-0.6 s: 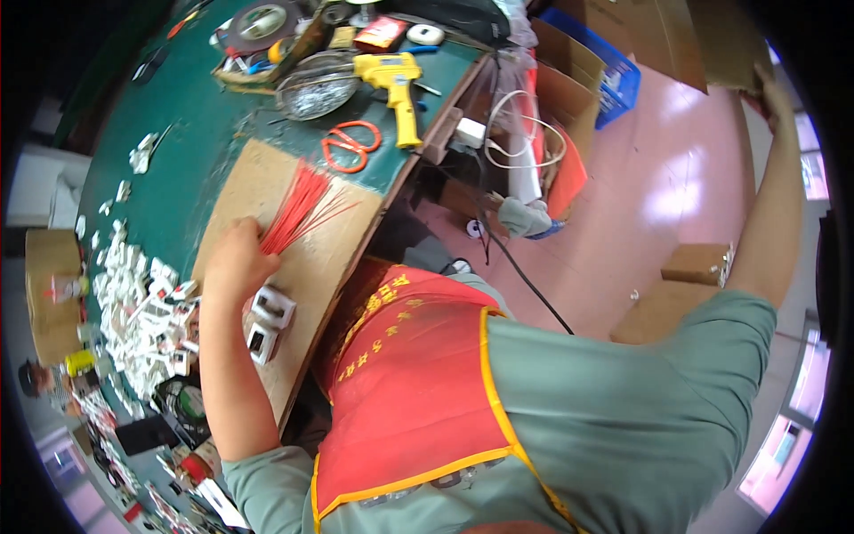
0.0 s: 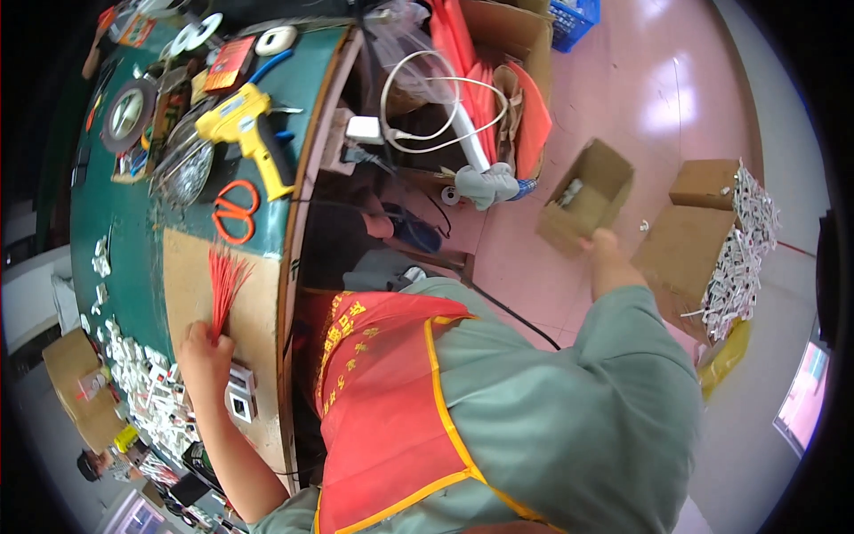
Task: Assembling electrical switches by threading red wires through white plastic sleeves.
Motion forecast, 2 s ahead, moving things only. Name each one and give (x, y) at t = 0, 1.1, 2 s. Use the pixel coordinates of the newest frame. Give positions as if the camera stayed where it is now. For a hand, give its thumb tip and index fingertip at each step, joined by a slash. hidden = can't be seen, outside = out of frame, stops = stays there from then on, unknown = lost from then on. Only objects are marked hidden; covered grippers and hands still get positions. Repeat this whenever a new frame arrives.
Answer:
bundle of red wires: (223, 294) (196, 297) (235, 335)
small open cardboard box: (587, 196) (534, 203) hidden
left hand: (216, 340)/(210, 337) (192, 334)/(186, 332) (228, 349)/(220, 344)
right hand: (602, 227)/(599, 224) (545, 43)/(548, 24) (247, 346)/(279, 335)

